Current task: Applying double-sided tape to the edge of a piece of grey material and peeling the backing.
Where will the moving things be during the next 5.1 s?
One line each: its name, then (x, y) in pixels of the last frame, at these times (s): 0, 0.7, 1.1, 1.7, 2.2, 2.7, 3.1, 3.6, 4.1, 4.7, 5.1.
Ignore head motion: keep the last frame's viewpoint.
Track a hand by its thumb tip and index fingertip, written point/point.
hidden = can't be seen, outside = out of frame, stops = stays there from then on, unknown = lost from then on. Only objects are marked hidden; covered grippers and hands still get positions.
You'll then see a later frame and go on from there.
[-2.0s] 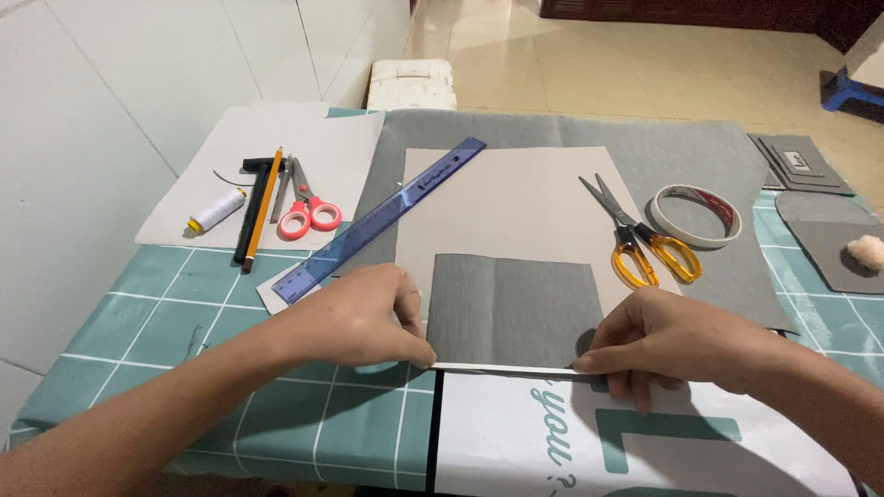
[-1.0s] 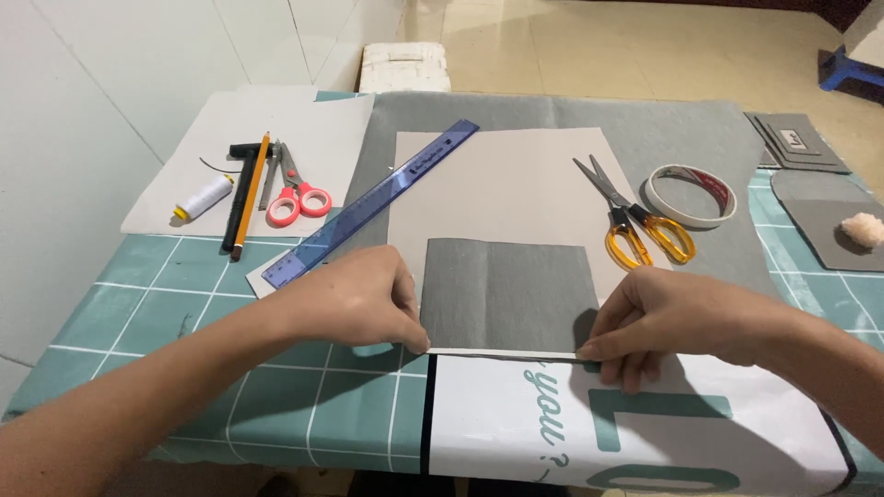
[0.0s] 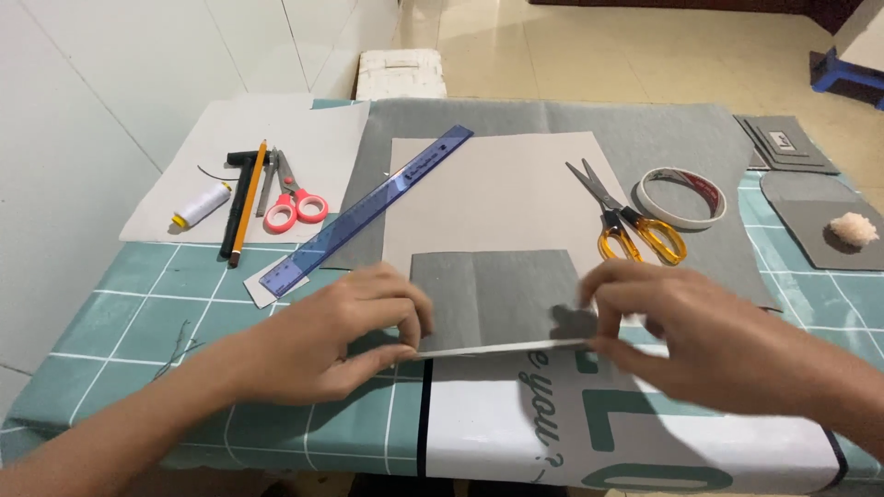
white double-sided tape strip: (501, 348) (507, 362) (503, 368) (498, 371) (493, 372) (503, 374) (511, 367) (521, 358) (522, 374) (522, 356) (517, 354)
left hand: (412, 353)/(405, 358) (425, 358)/(412, 373) (421, 360)/(411, 376) (416, 365)/(404, 375) (409, 370)/(387, 371) (485, 399)/(504, 346) (574, 357)/(573, 334) (595, 360)/(571, 373) (585, 376)/(575, 377) (588, 369)/(577, 369) (585, 367)/(577, 364)
right hand: (597, 349)/(615, 362) (586, 352)/(607, 377) (587, 360)/(595, 366) (581, 365)/(602, 378) (576, 368)/(599, 384) (574, 374)/(595, 385) (580, 350)/(599, 375) (604, 311)/(595, 328) (606, 356)/(605, 368) (600, 359)/(626, 363) (596, 360)/(625, 360)

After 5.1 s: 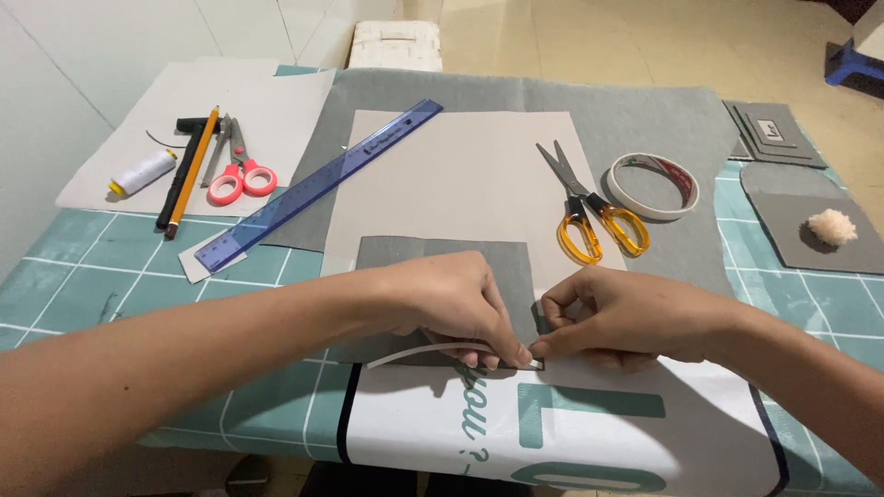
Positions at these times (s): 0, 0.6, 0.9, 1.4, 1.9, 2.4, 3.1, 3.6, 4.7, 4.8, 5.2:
left hand: (518, 362)/(513, 358) (516, 366)/(513, 362) (512, 368)/(509, 363) (510, 369)/(507, 364) (511, 370)/(505, 366) (505, 367)/(494, 369) (503, 363)/(492, 366) (502, 359)/(485, 357) (471, 365)/(456, 360) (470, 363)/(455, 359) (477, 369)/(450, 369)
right hand: (539, 355)/(566, 356) (538, 356)/(567, 357) (536, 357)/(565, 357) (537, 361)/(567, 358) (538, 368)/(564, 359) (537, 372)/(565, 355) (536, 360)/(566, 343) (528, 372)/(559, 346) (528, 367)/(554, 345) (527, 369)/(556, 341) (511, 485)/(496, 358)

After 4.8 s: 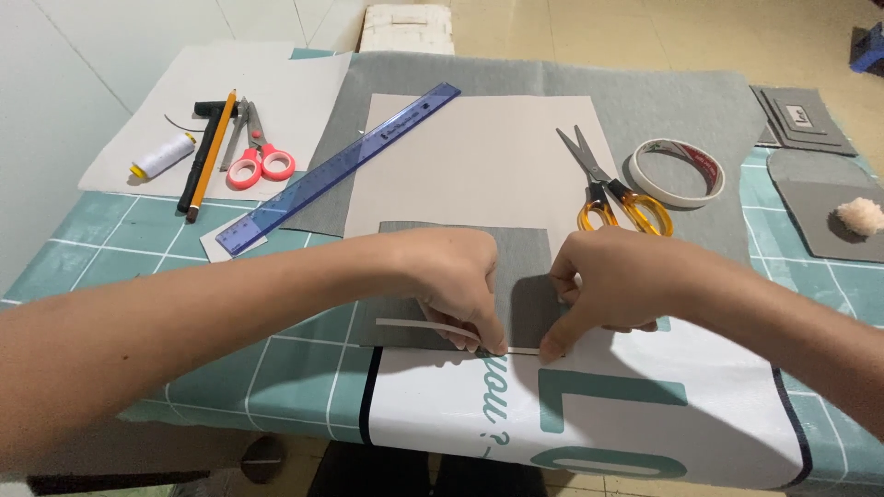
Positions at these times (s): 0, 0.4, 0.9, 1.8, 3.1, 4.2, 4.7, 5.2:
left hand: (497, 348)/(481, 343) (505, 353)/(477, 353) (496, 352)/(470, 350) (405, 334)/(397, 341) (399, 347)/(388, 348) (368, 339)/(363, 338) (362, 325)/(358, 326) (361, 322)/(360, 323)
right hand: (552, 355)/(583, 327) (536, 468)/(522, 343) (480, 482)/(503, 340) (433, 448)/(514, 337) (412, 460)/(460, 337) (381, 474)/(420, 337) outside/(406, 340) (347, 479)/(384, 342)

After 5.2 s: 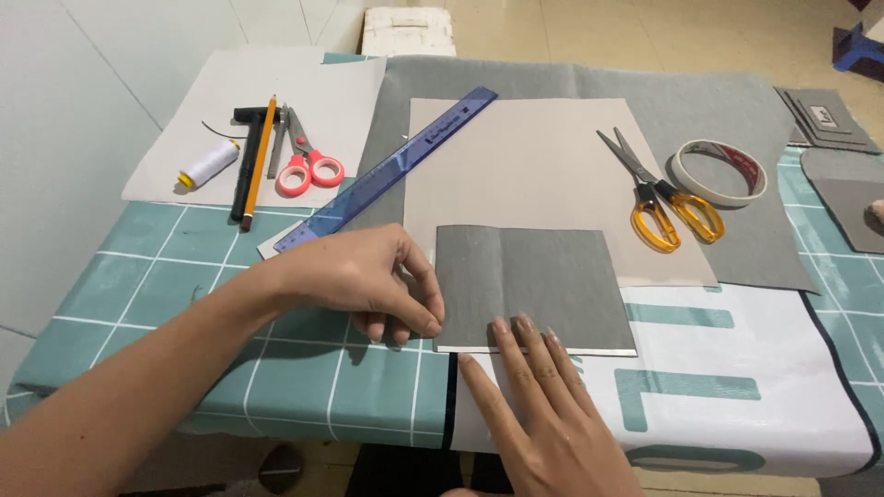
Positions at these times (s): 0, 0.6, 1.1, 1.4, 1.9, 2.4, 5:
left hand: (443, 332)/(436, 333) (441, 333)/(438, 335) (445, 335)/(438, 335) (441, 335)/(439, 334) (446, 340)/(454, 325) (467, 366)/(431, 344) unknown
right hand: (436, 492)/(463, 351) (410, 474)/(462, 352) (365, 446)/(477, 343) (340, 486)/(443, 339) outside/(456, 342) (505, 454)/(601, 345) (700, 216)/(686, 216)

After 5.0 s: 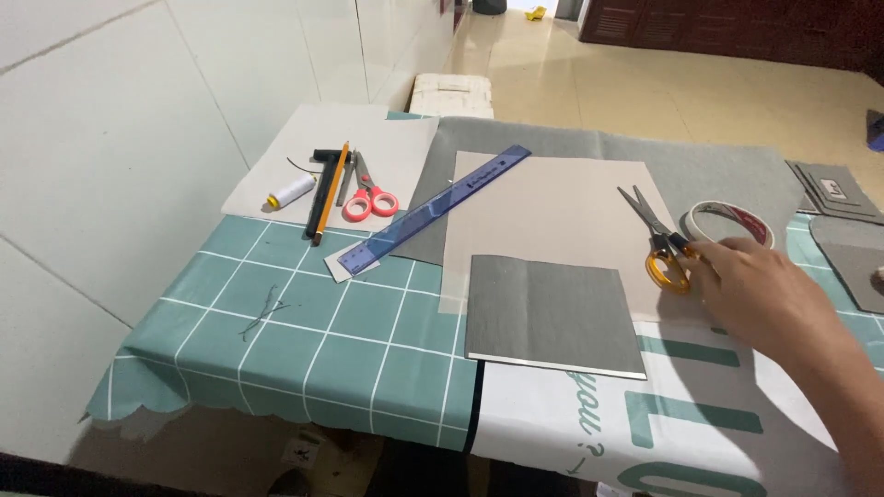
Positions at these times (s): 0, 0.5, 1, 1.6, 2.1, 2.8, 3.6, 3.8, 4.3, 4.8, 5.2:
white double-sided tape strip: hidden hidden outside (101, 398) (558, 192) (536, 177) (496, 113) (500, 104) (515, 118) (506, 124) (508, 126)
orange-handled scissors: (666, 240) (664, 239) (662, 237) (669, 237) (671, 239) (671, 243) (614, 242) (614, 240) (612, 245) (601, 257) (595, 264)
right hand: (701, 260)/(691, 261) (697, 263)/(696, 259) (686, 259)/(694, 245) (673, 251)/(691, 236) (676, 263)/(698, 254) (695, 274)/(693, 260) (611, 263)/(592, 263) (613, 259)/(593, 265) (607, 265)/(587, 266) (599, 278)/(576, 280) (599, 289)/(569, 284)

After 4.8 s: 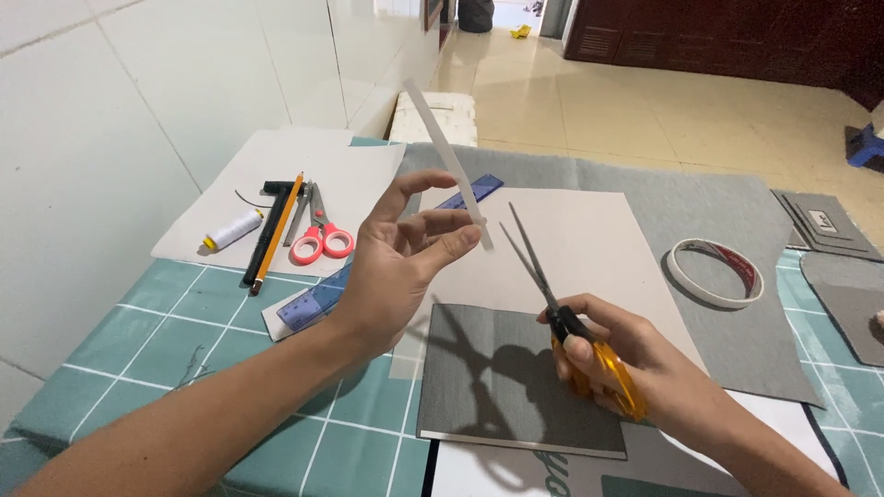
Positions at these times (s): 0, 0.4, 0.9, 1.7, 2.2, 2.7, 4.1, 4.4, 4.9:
white double-sided tape strip: (450, 163) (454, 165) (441, 186) (462, 214) stops
orange-handled scissors: (561, 318) (553, 329) (546, 335) (541, 337) (539, 337) (538, 336) stops
left hand: (475, 236)/(458, 184) (481, 250)/(456, 180) (474, 247)/(436, 160) (481, 257)/(444, 172) (480, 255)/(446, 174) stops
right hand: (564, 336)/(541, 333) (562, 352)/(532, 338) (544, 373)/(525, 339) (539, 380)/(517, 335) (535, 377)/(516, 333) (533, 377)/(515, 336) (533, 374)/(516, 331) stops

